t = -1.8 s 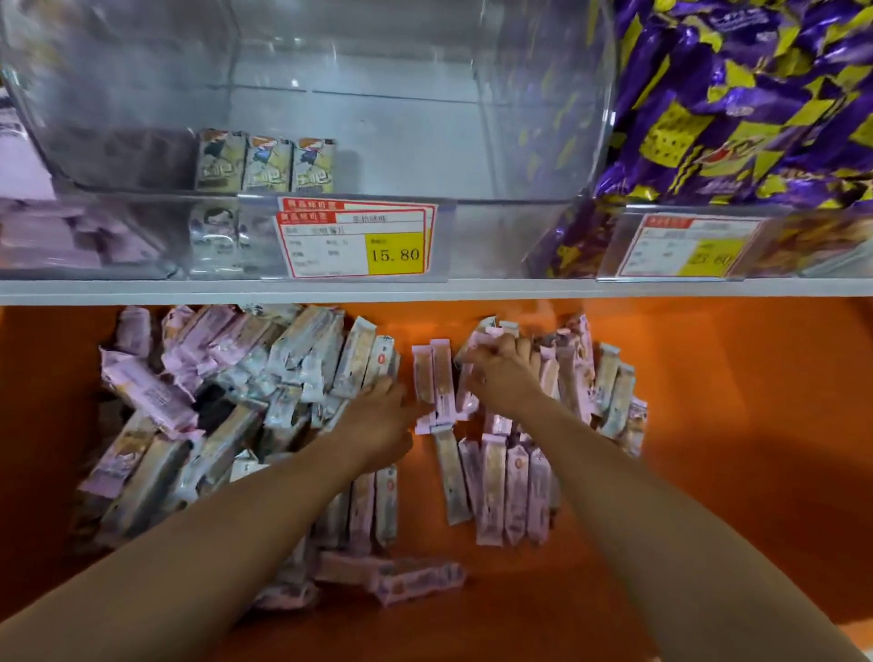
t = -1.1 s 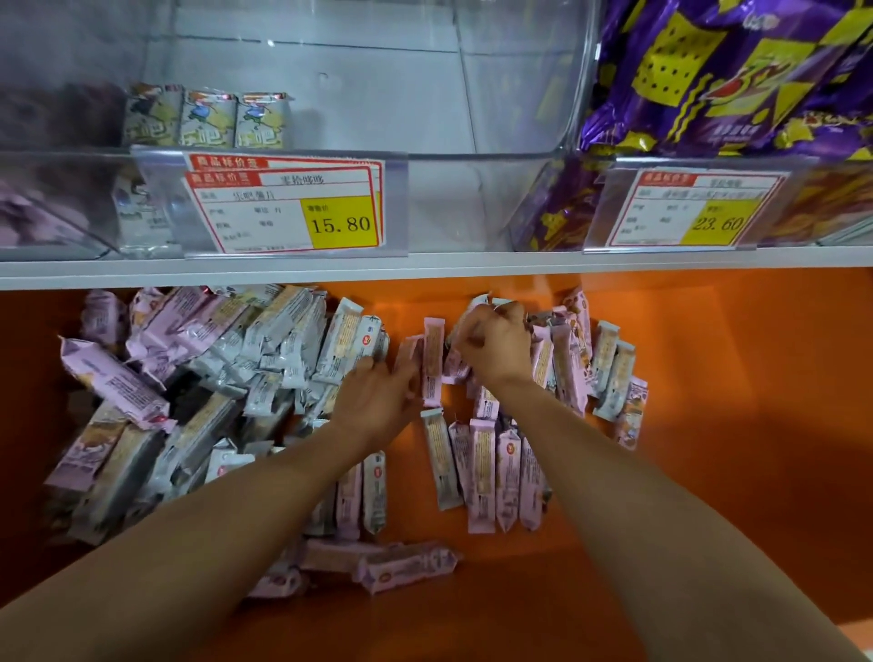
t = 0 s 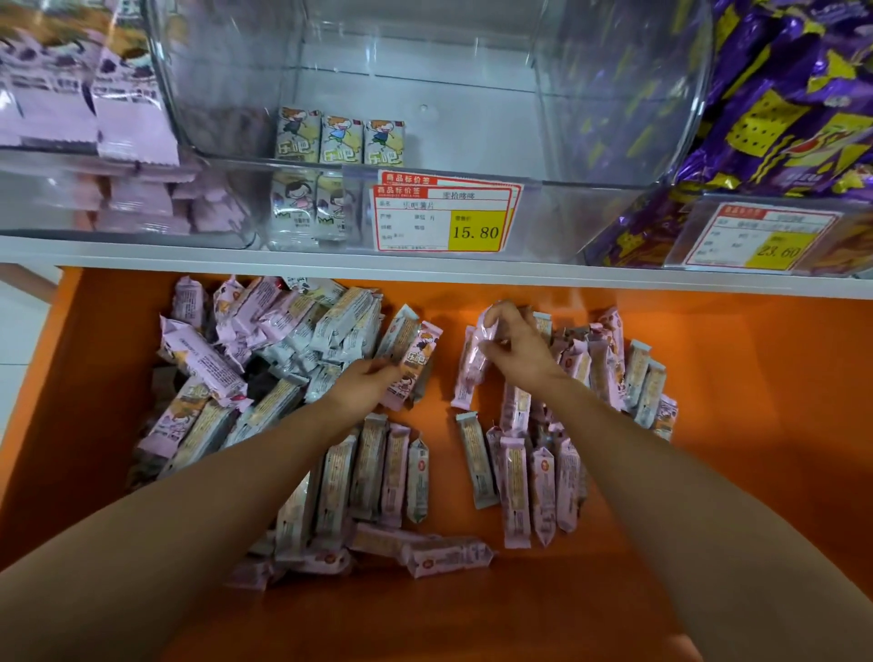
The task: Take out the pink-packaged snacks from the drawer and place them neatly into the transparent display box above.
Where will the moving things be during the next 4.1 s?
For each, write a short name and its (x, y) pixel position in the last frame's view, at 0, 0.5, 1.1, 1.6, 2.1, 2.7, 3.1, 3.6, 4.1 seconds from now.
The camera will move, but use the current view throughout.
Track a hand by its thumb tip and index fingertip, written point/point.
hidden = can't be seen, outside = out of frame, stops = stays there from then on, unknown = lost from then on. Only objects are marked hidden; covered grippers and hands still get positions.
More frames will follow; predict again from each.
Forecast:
pink snack bar packet: (413, 363) (369, 368) (246, 409) (20, 428) outside outside outside stops
pink snack bar packet: (479, 347) (407, 361) (314, 391) (113, 422) outside outside outside outside outside
left hand: (406, 367)/(406, 369) (367, 377)/(382, 377) (285, 429)/(247, 428) (25, 458)/(43, 479) outside outside outside (163, 373)/(182, 354) (426, 428)/(443, 393)
right hand: (486, 344)/(486, 326) (410, 351)/(422, 312) (246, 380)/(319, 316) outside/(143, 301) outside outside outside (250, 303)/(255, 336) (505, 392)/(501, 359)

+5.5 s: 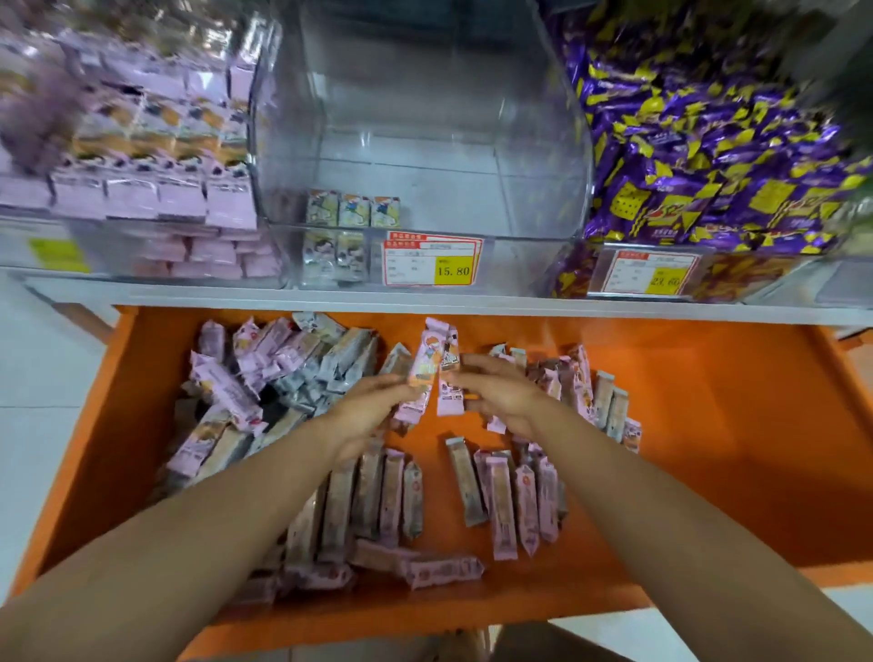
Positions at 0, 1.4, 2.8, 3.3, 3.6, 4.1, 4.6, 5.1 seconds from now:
pink snack bar packet: (424, 366) (162, 326) (87, 127) (72, 92) stops
pink snack bar packet: (450, 371) (205, 316) (140, 116) (131, 104) stops
pink snack bar packet: hidden hidden (502, 394) (502, 394) (502, 394) (502, 394) (500, 384) (486, 383)
pink snack bar packet: hidden hidden hidden (523, 404) (523, 404) (523, 404) (537, 392) (522, 380)
left hand: (422, 394)/(425, 387) (89, 291)/(148, 333) outside (285, 319)/(298, 305) (437, 421)/(444, 399) (490, 429)/(503, 400) (506, 424)/(503, 413) (496, 389)/(476, 385)
right hand: (445, 380)/(452, 363) (144, 408)/(148, 298) (38, 131)/(84, 85) (387, 299)/(392, 324) (526, 368)/(523, 366) (528, 421)/(536, 391) (525, 409)/(543, 382) (531, 411)/(546, 375)

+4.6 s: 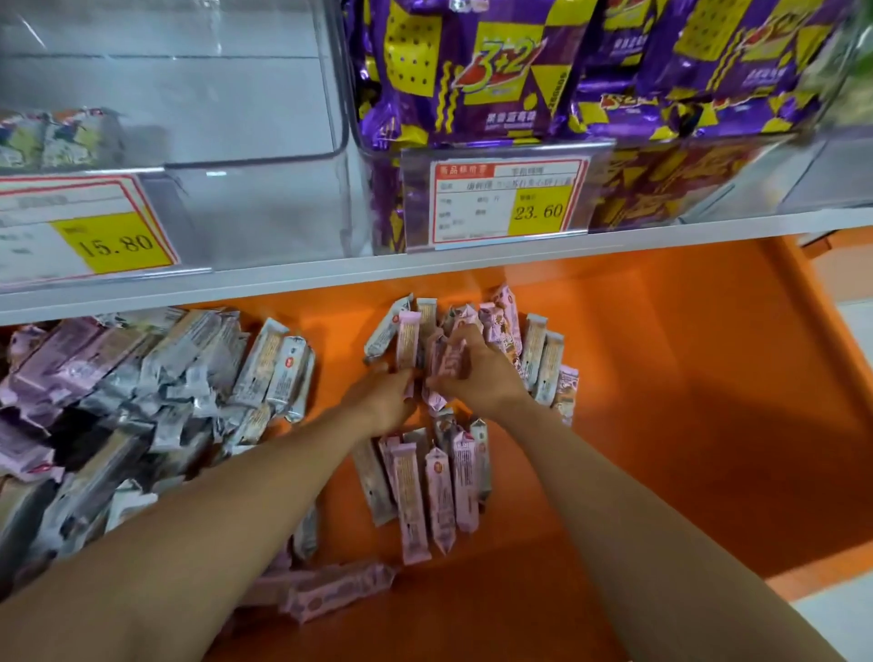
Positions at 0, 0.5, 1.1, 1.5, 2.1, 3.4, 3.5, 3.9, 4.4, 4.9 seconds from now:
pink snack bar packet: (406, 351) (380, 357) (240, 374) (70, 501) outside outside outside outside outside outside
pink snack bar packet: (452, 355) (429, 346) (293, 359) (152, 463) outside outside outside outside outside outside
left hand: (416, 399)/(416, 384) (390, 365)/(370, 361) (247, 395)/(260, 377) (106, 527)/(114, 480) unknown
right hand: (430, 383)/(451, 347) (430, 390)/(453, 337) (272, 398)/(273, 380) (87, 571)/(131, 465) outside outside outside unknown

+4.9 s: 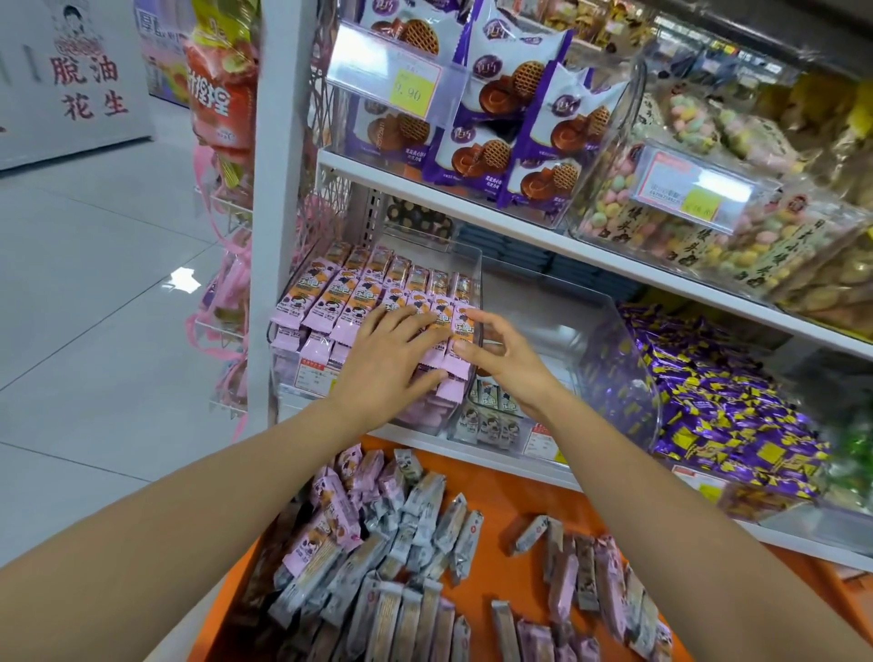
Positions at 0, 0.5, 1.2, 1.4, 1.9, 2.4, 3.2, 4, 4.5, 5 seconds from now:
pink snack bar packet: outside outside outside outside (536, 625) (528, 573) (414, 525) (413, 308) (397, 305) (404, 275)
pink snack bar packet: outside outside outside outside (595, 658) (569, 561) (481, 510) (466, 321) (455, 316) (465, 276)
left hand: (445, 371)/(443, 336) (497, 477)/(509, 468) (531, 648)/(557, 616) outside/(558, 627) (524, 613)/(520, 592) (522, 563)/(527, 549) (430, 490)/(437, 494) (409, 302)/(399, 291) (396, 323)/(381, 301) (420, 272)/(388, 276)
right hand: (451, 343)/(461, 313) (581, 440)/(572, 453) (586, 636)/(593, 633) (573, 651)/(579, 636) (571, 621)/(595, 631) (550, 519)/(543, 541) (476, 488)/(457, 473) (469, 327)/(485, 319) (464, 345)/(472, 315) (456, 281)/(481, 274)

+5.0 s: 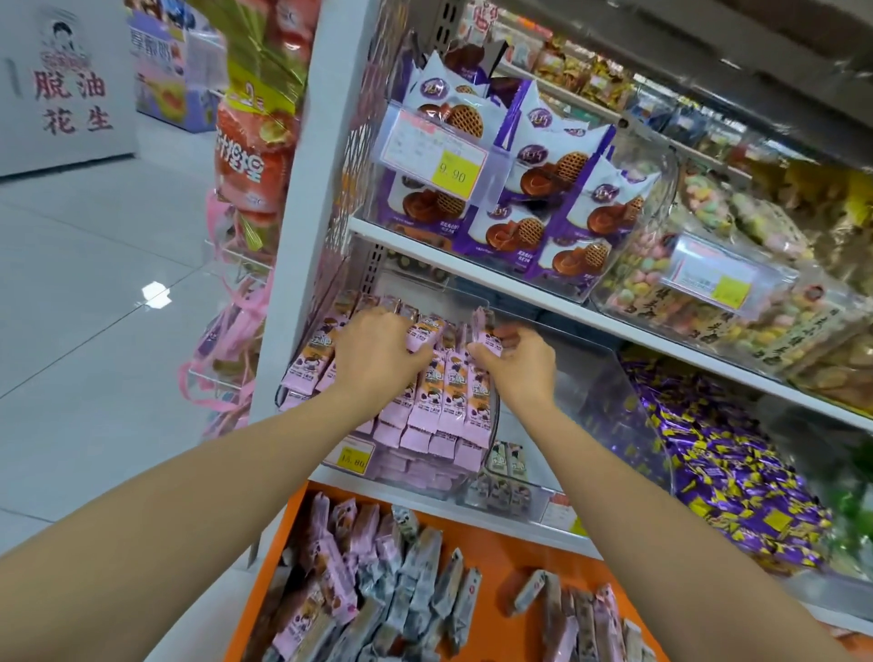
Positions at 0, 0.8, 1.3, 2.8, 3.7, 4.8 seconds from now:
pink snack bar packet: (421, 336) (452, 331) stops
pink snack bar packet: outside outside outside outside outside (441, 584)
pink snack bar packet: (565, 639) (565, 639) (565, 639) (561, 639) (542, 616) (507, 552)
left hand: (439, 333)/(402, 334) (452, 344)/(446, 322) (469, 348)/(471, 327) outside (515, 653)/(509, 637) (452, 584)/(448, 588)
right hand: (471, 340)/(495, 331) (470, 352)/(475, 342) (504, 360)/(501, 349) (557, 656)/(550, 635) (573, 651)/(557, 605) (508, 615)/(512, 568)

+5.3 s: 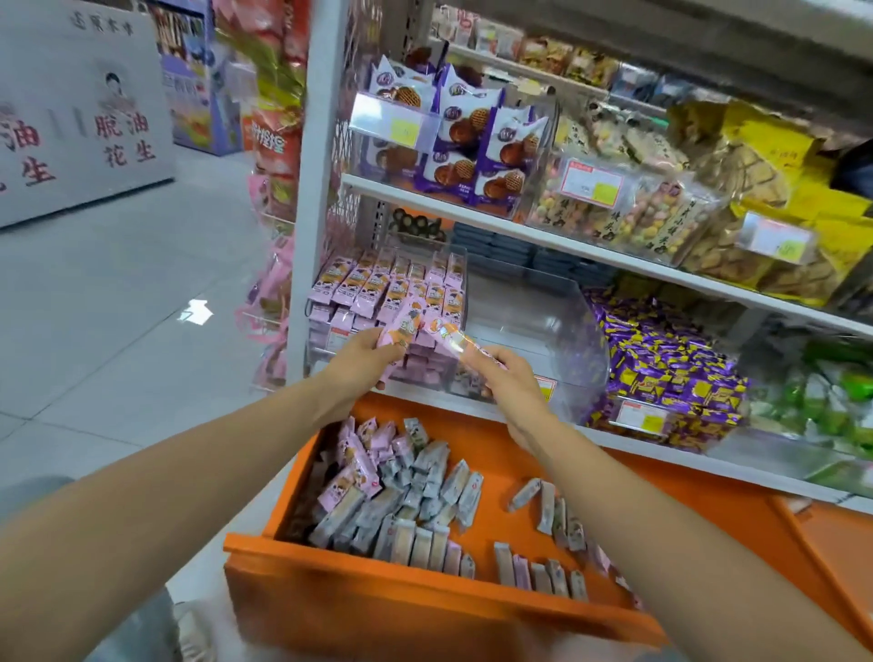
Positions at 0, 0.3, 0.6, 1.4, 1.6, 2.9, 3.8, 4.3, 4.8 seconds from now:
pink snack bar packet: (401, 328) (386, 283) (385, 279) (383, 272) (382, 259) (393, 257) (402, 243) (424, 260) hidden
pink snack bar packet: (457, 343) (443, 300) (433, 290) (425, 285) (422, 272) (413, 260) (418, 255) (439, 262) hidden
left hand: (401, 348)/(407, 346) (395, 283)/(386, 265) (391, 281)/(378, 269) (380, 290)/(380, 271) (388, 274)/(379, 260) (389, 269)/(389, 249) (407, 260)/(403, 264) (491, 389)/(489, 390) (505, 548)/(527, 537)
right hand: (466, 346)/(466, 357) (456, 292)/(466, 298) (439, 284)/(452, 297) (439, 308)/(442, 293) (427, 288)/(436, 279) (413, 273)/(414, 264) (423, 269)/(420, 264) (521, 378)/(519, 399) (568, 527)/(565, 524)

